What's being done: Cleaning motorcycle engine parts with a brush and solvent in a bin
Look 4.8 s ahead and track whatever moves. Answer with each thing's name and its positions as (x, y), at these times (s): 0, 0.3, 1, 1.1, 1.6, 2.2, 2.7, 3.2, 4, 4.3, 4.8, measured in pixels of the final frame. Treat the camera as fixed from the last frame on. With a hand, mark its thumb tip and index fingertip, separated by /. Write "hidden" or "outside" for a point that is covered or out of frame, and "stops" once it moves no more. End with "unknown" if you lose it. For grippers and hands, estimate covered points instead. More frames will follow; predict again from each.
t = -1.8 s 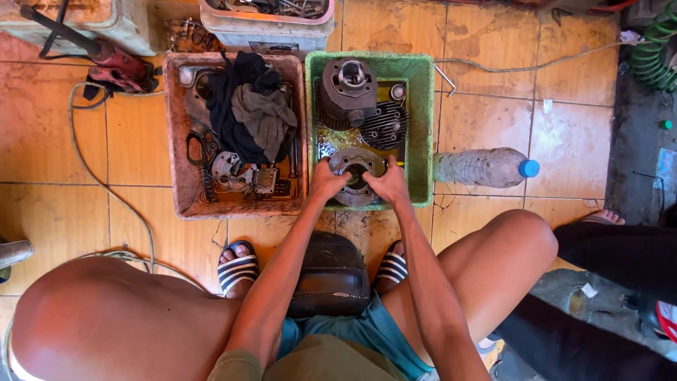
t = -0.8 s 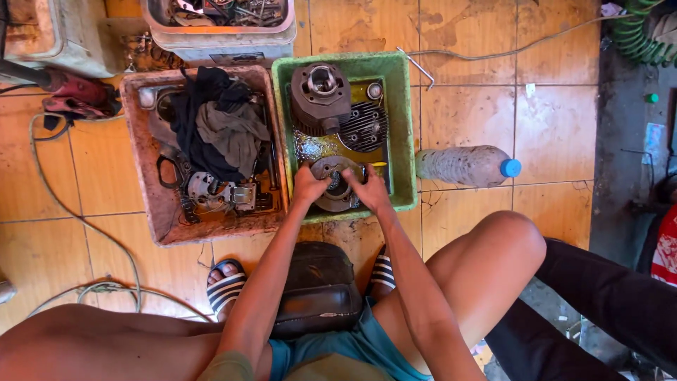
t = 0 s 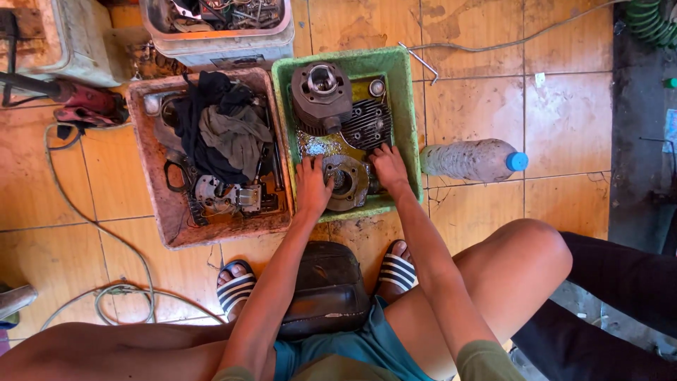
yellow-handled wire brush: (369, 157) (366, 154) (370, 153) (365, 160) (345, 178) (352, 182) (334, 169) (344, 186) (287, 179) (286, 188) (286, 188)
plastic bottle with blue cap: (473, 160) (473, 160) (473, 160) (473, 160) (473, 160) (473, 160) (473, 160) (473, 160) (473, 160) (473, 160) (442, 171)
left hand: (332, 180)/(321, 158) (329, 182)/(321, 161) (321, 181)/(305, 165) (321, 182)/(305, 165) (320, 183)/(304, 165) (322, 190)/(309, 166) (314, 187)/(304, 174) (311, 172)/(305, 172) (282, 172)/(280, 171) (357, 164)/(342, 141) (468, 186)/(458, 150)
right hand: (379, 166)/(371, 160) (388, 163)/(384, 151) (379, 170)/(383, 168) (379, 175)/(381, 173) (356, 188)/(358, 182) (358, 198)/(352, 180) (338, 192)/(340, 187) (350, 205)/(354, 193) (300, 199)/(298, 191) (453, 187)/(455, 186) (468, 163)/(445, 164)

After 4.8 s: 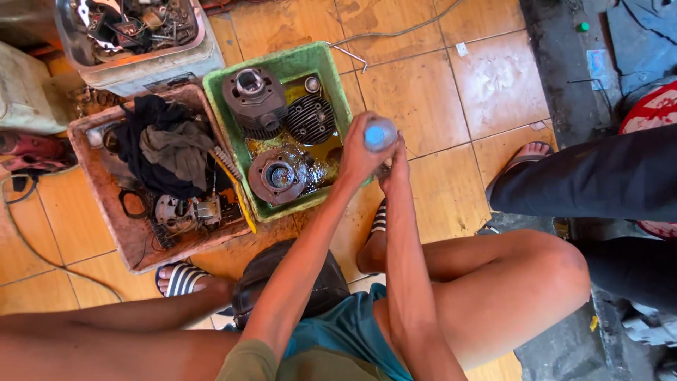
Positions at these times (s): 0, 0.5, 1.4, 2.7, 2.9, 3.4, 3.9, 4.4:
plastic bottle with blue cap: (380, 143) (366, 135) (315, 108) (303, 125) (303, 129) (337, 113) (346, 118) (349, 123)
left hand: (398, 147)/(379, 115) (327, 185)/(302, 141) (251, 175)/(248, 172) (240, 174)/(240, 171) stops
right hand: (400, 129)/(386, 138) (369, 126)/(358, 128) (266, 149)/(308, 117) (277, 169)/(305, 128) (275, 174)/(307, 128) (300, 154)/(345, 115) (306, 149)/(347, 120) (301, 146)/(346, 129)

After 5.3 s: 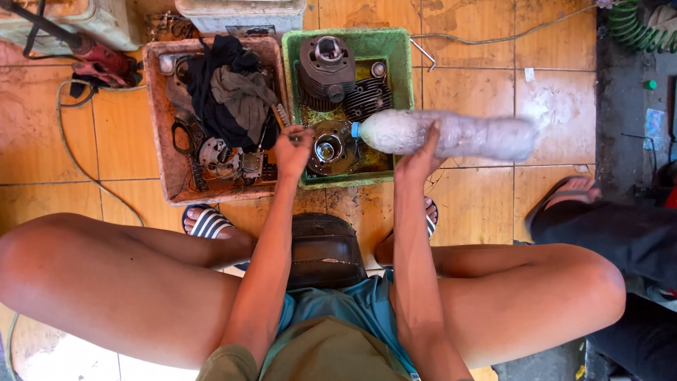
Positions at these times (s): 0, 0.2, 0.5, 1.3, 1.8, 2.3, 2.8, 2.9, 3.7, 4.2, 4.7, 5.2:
yellow-handled wire brush: (291, 137) (289, 145) (289, 145) (289, 145) (289, 145) (308, 143) (335, 139) (322, 137) (334, 174) (337, 173) (338, 166) (328, 155)
plastic bottle with blue cap: (444, 135) (422, 140) (429, 129) (464, 130) stops
left hand: (310, 132)/(305, 128) (369, 165)/(347, 128) (432, 157)/(425, 98) (456, 157)/(453, 97) (259, 137)/(259, 130) (266, 158)/(262, 153) (313, 158)/(294, 146) (310, 160)/(296, 149) (301, 161)/(302, 159) (299, 158)/(299, 153) (303, 154)/(296, 152) (314, 169)/(298, 155)
right hand: (435, 117)/(449, 137) (438, 129)/(420, 123) (455, 123)/(432, 115) (490, 153)/(476, 148) (294, 138)/(300, 148) (322, 169)/(320, 166) (339, 156)/(339, 143) (327, 155)/(320, 137) (341, 185)/(337, 176) (335, 179)/(336, 174) (335, 173)/(336, 168) (329, 164)/(327, 159)

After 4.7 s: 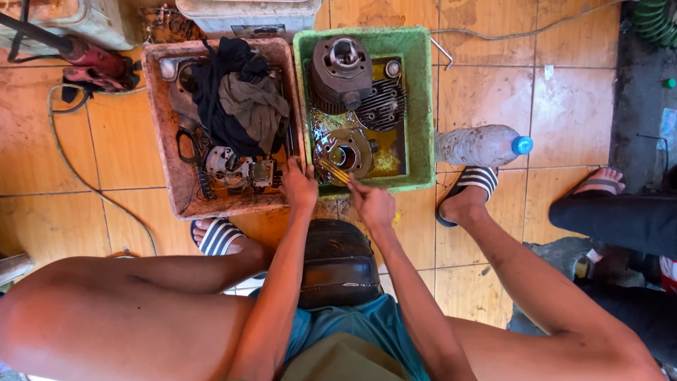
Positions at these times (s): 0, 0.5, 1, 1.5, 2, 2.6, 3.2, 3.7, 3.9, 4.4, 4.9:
yellow-handled wire brush: (347, 179) (337, 169) (351, 146) (337, 170) (356, 191) (338, 177) (339, 159) (343, 160) (361, 144) (364, 145) (367, 146)
left hand: (309, 164)/(301, 161) (320, 177)/(303, 163) (319, 179)/(301, 162) (297, 163)/(287, 164) (295, 160)/(289, 169) (294, 158)/(293, 167) (304, 159)/(281, 163) (325, 175)/(300, 154) stops
right hand: (345, 188)/(345, 181) (339, 180)/(337, 173) (351, 153)/(353, 155) (338, 179)/(337, 174) (356, 197)/(358, 194) (335, 184)/(339, 181) (333, 166)/(346, 180) (339, 164)/(348, 172) (362, 149)/(368, 156) (364, 149)/(369, 157) (362, 153)/(366, 163)

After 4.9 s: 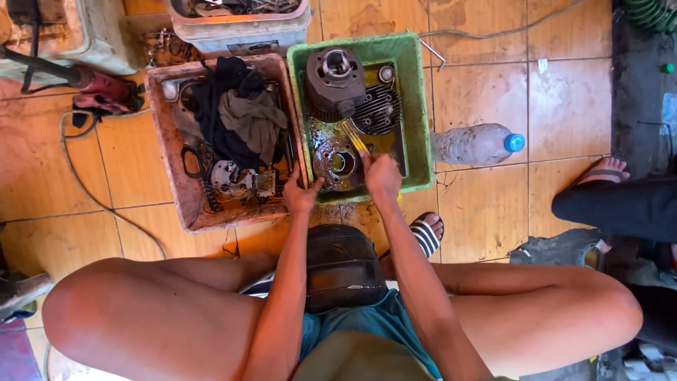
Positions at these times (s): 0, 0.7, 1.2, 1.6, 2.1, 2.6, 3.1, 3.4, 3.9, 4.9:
yellow-handled wire brush: (362, 149) (366, 176) (369, 176) (367, 176) (365, 178) (365, 176) (364, 175) (362, 169) (402, 175) (369, 176)
left hand: (324, 181)/(298, 164) (321, 179)/(292, 165) (319, 178)/(293, 165) (320, 176)/(293, 163) (318, 179)/(293, 166) (318, 180)/(293, 167) (316, 177)/(292, 166) (317, 177)/(294, 165) (321, 175)/(294, 165) (324, 179)/(291, 179)
right hand: (358, 156)/(362, 166) (364, 187)/(369, 197) (370, 187)/(372, 194) (369, 184)/(370, 193) (365, 183)/(368, 197) (362, 184)/(365, 200) (362, 179)/(367, 188) (359, 175)/(365, 181) (390, 175)/(399, 176) (354, 183)/(370, 180)

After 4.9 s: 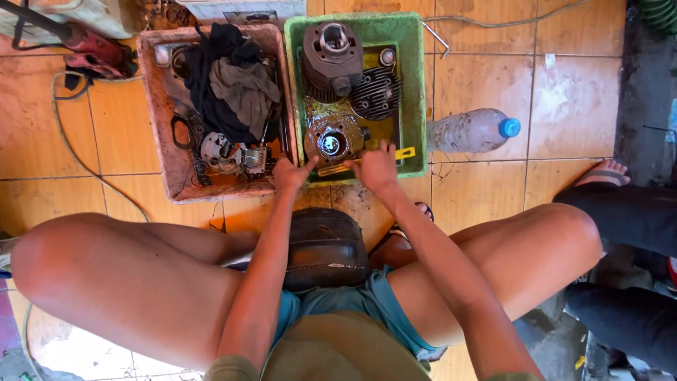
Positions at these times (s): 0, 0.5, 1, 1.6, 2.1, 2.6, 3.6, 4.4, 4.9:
yellow-handled wire brush: (365, 162) (379, 153) (379, 153) (378, 150) (372, 155) (365, 158) (362, 162) (363, 159) (382, 149)
right hand: (348, 168)/(366, 166) (367, 156)/(391, 158) (368, 159)/(387, 161) (366, 154)/(389, 156) (362, 162)/(383, 165) (351, 161)/(373, 165) (349, 167)/(362, 162) (354, 164)/(366, 165) (367, 152)/(383, 149)

